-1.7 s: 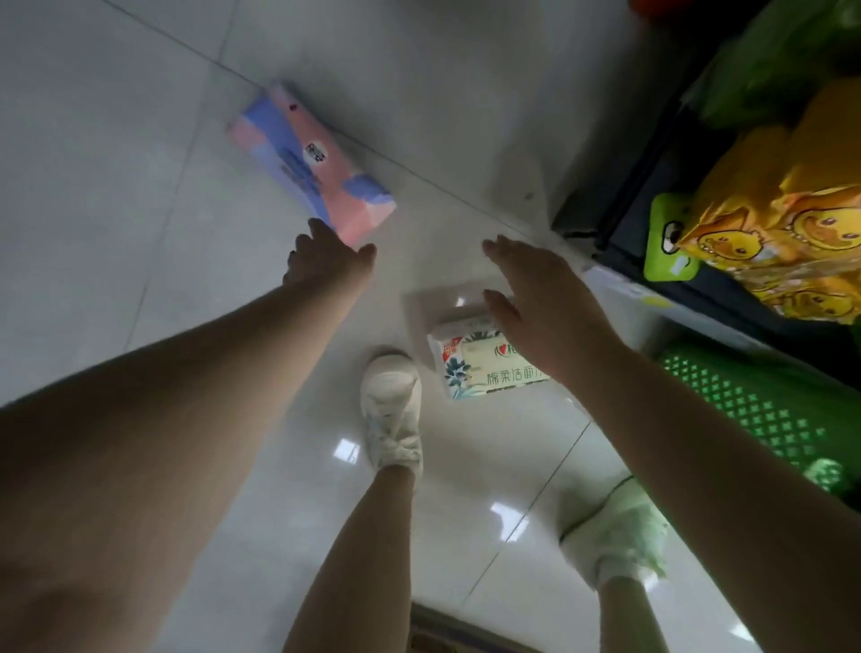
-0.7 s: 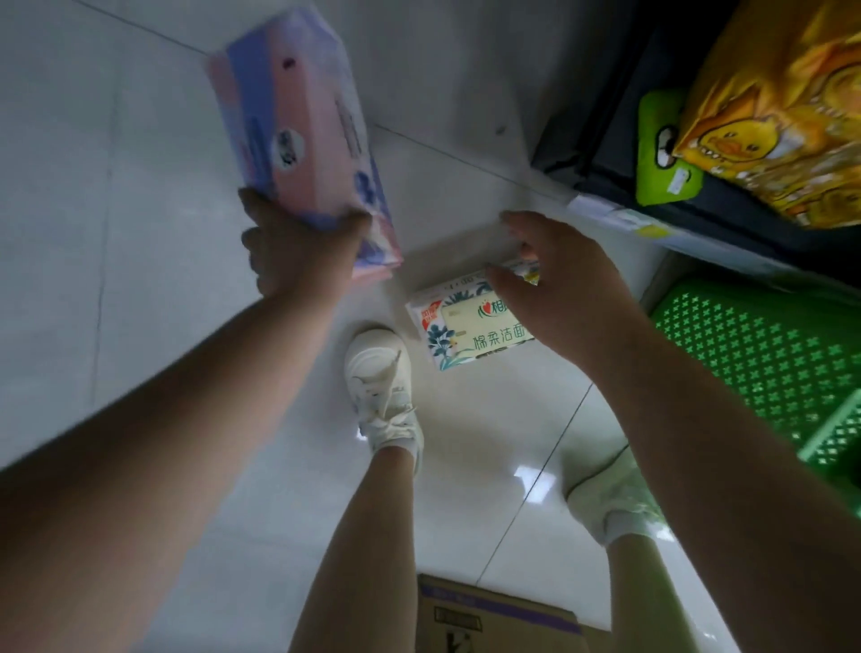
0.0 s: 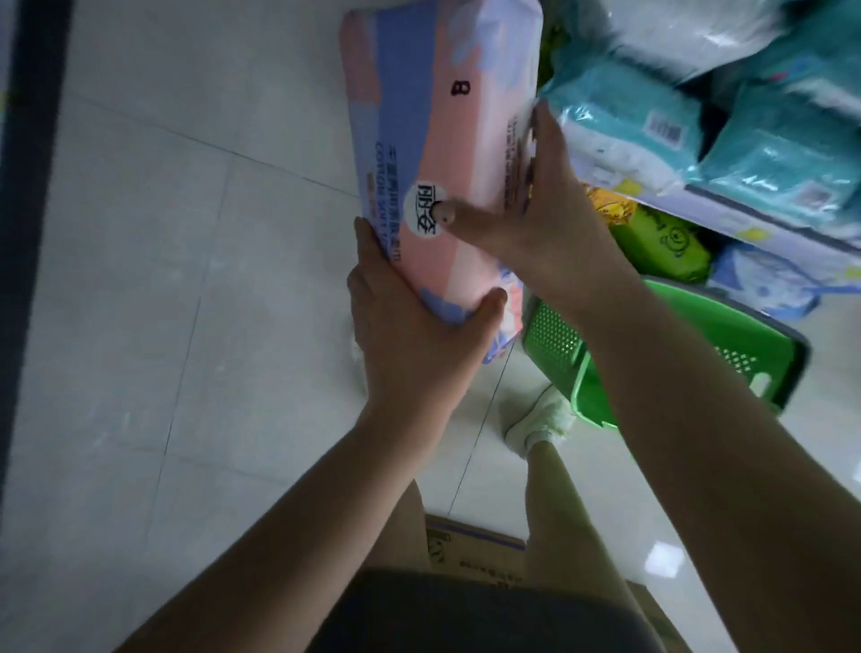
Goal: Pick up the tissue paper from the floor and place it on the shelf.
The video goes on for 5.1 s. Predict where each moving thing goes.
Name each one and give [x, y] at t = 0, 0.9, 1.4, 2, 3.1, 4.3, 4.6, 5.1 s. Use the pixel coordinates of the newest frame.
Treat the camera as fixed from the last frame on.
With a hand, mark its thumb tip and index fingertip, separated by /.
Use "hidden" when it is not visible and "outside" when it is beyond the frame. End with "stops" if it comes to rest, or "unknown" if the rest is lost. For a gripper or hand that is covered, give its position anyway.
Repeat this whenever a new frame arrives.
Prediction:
pink and blue tissue pack: [437, 168] hidden hidden hidden outside outside outside outside

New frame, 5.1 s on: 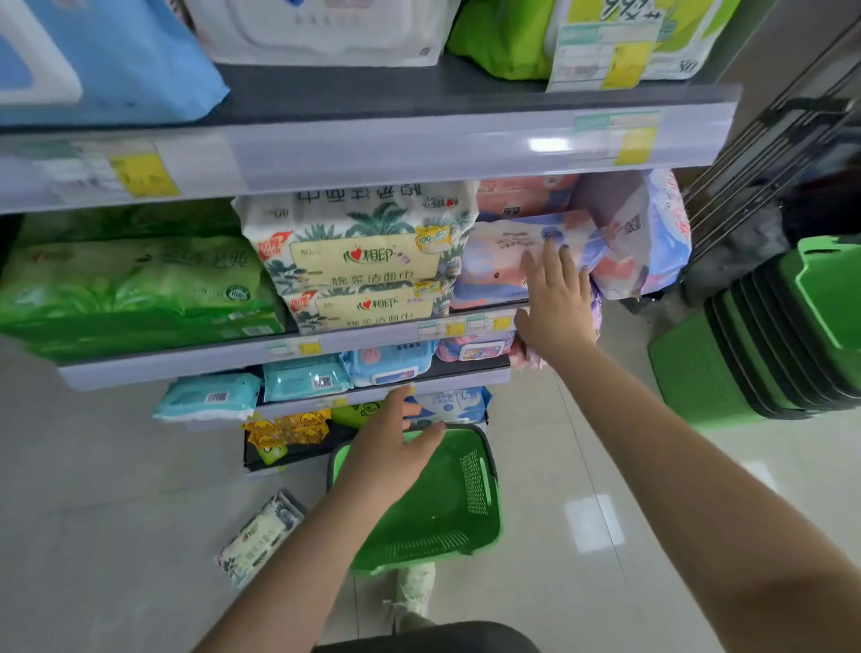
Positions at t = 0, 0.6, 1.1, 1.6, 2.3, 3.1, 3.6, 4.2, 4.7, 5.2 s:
pink and blue tissue pack: [522, 256] [529, 272] stops
white leaf-print tissue pack: [260, 539] [260, 539] [260, 539] [258, 536] [245, 541] [7, 533] [217, 469] [526, 330] [579, 262] [561, 237]
left hand: [443, 416]/[413, 373] [200, 557]/[176, 520] outside/[69, 640] [221, 562]/[208, 565] [204, 553]/[200, 562] outside outside [492, 420]/[452, 348] [586, 331]/[544, 240] [549, 269]/[513, 207]
right hand: [526, 307]/[533, 248] [324, 485]/[312, 429] [239, 523]/[220, 497] [285, 504]/[286, 484] [252, 533]/[263, 517] [24, 546]/[31, 504] [252, 550]/[289, 454] [613, 384]/[631, 313] [656, 294]/[680, 250] [647, 261]/[661, 241]

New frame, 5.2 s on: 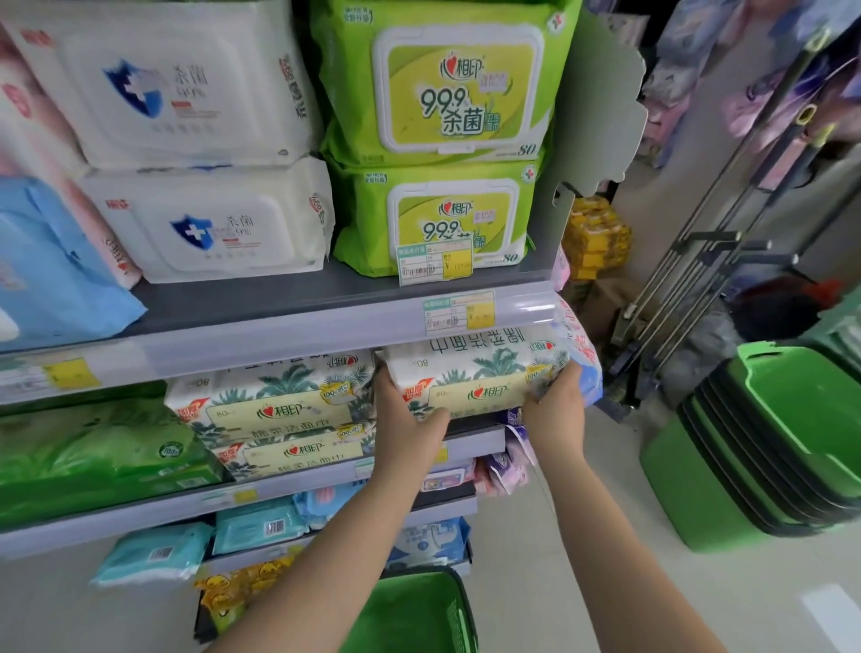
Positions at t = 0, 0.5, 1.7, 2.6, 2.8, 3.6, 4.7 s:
white leaf-print tissue pack: [474, 373] [468, 363] [460, 368] stops
left hand: [441, 412]/[407, 359] [416, 370]/[377, 360] [409, 399]/[380, 382] [396, 402]/[378, 387] [389, 396]/[378, 393] [392, 388]/[385, 404] [418, 426]/[370, 373]
right hand: [541, 394]/[549, 376] [533, 369]/[543, 349] [507, 389]/[505, 373] [520, 371]/[511, 381] [518, 367]/[514, 371] [508, 373]/[524, 368] [508, 395]/[522, 355]

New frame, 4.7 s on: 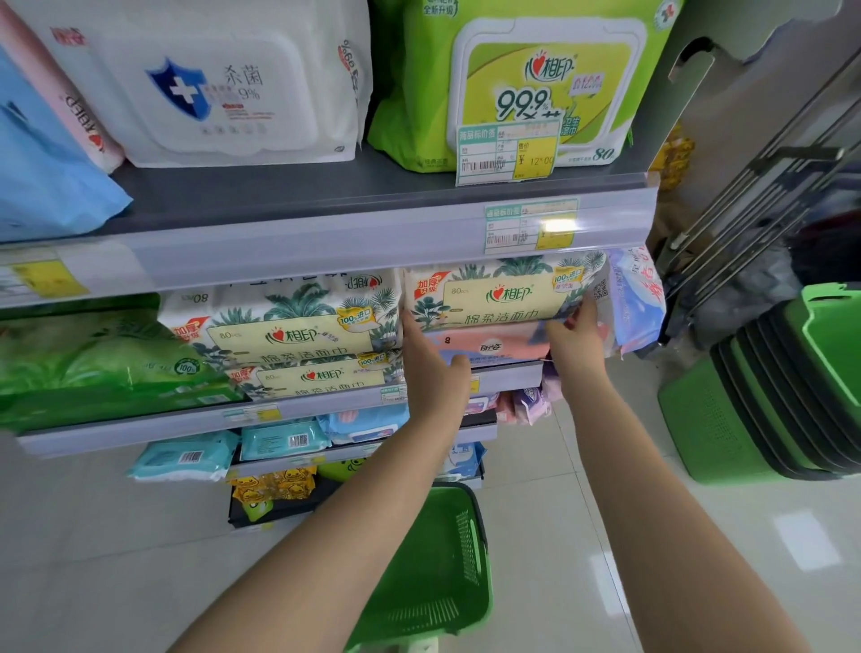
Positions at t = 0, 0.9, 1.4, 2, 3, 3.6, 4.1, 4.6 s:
white leaf-print tissue pack: [504, 294] [498, 293] [484, 295] stops
white leaf-print tissue pack: [285, 323] [285, 323] [285, 323] [284, 320] [291, 322] [246, 322] [251, 321] [273, 324]
left hand: [453, 358]/[402, 296] [440, 382]/[405, 317] [255, 403]/[216, 375] [233, 345]/[210, 334] [237, 349]/[224, 345] [230, 352]/[189, 323] [255, 352]/[186, 315] [254, 357]/[188, 319]
right hand: [557, 330]/[577, 285] [509, 365]/[549, 323] [385, 372]/[395, 336] [367, 342]/[378, 341] [388, 343]/[435, 339] [366, 338]/[400, 299] [388, 331]/[419, 280] [416, 271]/[422, 271]

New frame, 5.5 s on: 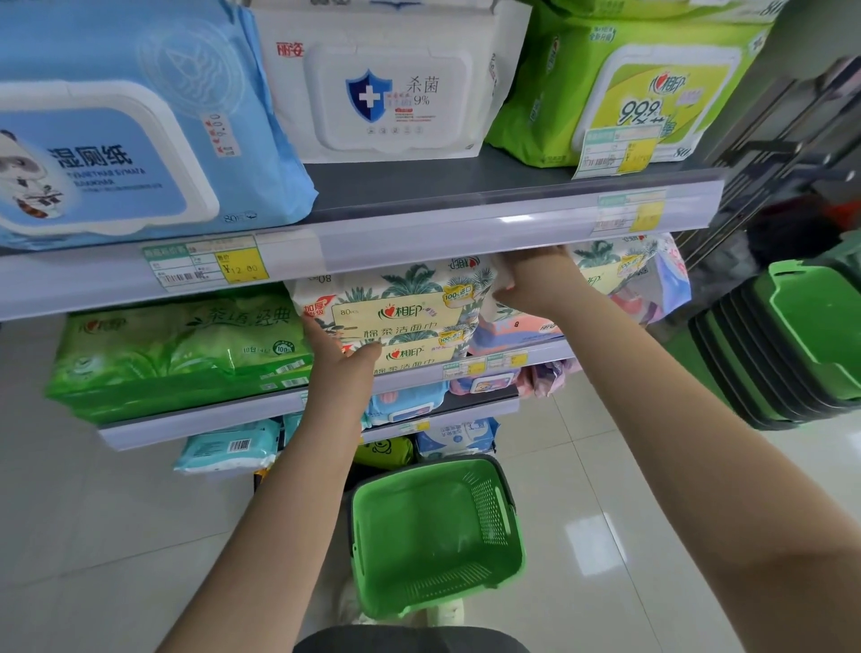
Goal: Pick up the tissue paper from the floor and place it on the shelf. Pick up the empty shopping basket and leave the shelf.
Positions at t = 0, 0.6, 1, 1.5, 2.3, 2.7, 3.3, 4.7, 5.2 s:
white leaf-print tissue pack: [393, 304] [393, 302] [389, 304] [392, 300] [396, 297] [398, 295] [379, 292] stops
left hand: [376, 338]/[302, 306] [385, 337]/[306, 308] [371, 344]/[291, 299] [358, 339]/[295, 277] [390, 353]/[365, 267] [392, 370]/[367, 270] [493, 410]/[492, 324] [518, 491]/[530, 411] [466, 505]/[464, 436]
right hand: [501, 289]/[496, 250] [505, 294]/[493, 237] [461, 295]/[478, 259] [461, 278]/[477, 262] [427, 299]/[435, 254] [425, 298]/[431, 249] [496, 380]/[504, 311] [545, 476]/[563, 414] [541, 518]/[544, 459]

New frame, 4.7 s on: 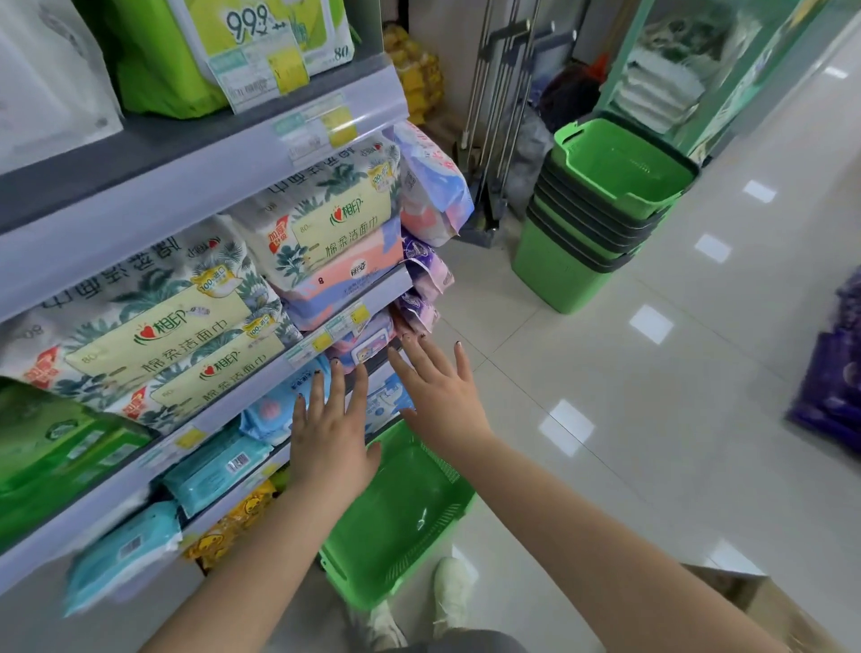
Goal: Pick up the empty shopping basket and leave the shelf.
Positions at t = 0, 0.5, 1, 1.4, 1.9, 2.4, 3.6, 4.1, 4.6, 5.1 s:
green shopping basket: [393, 512] [393, 512] [393, 512] [393, 512] [392, 502] [392, 500] [423, 494] [468, 494] [542, 509] [677, 492]
left hand: [383, 429]/[357, 355] [368, 467]/[336, 408] [371, 485]/[355, 439] [346, 496]/[331, 460] [338, 492]/[328, 469] [336, 488]/[328, 470] [411, 474]/[394, 481] [459, 446]/[441, 438] [544, 409]/[517, 403] [715, 345]/[689, 338]
right hand: [404, 403]/[391, 341] [435, 439]/[415, 388] [413, 473]/[394, 434] [410, 478]/[388, 443] [411, 482]/[394, 447] [418, 485]/[402, 450] [468, 452]/[469, 450] [541, 459]/[551, 463] [663, 435]/[686, 446] outside

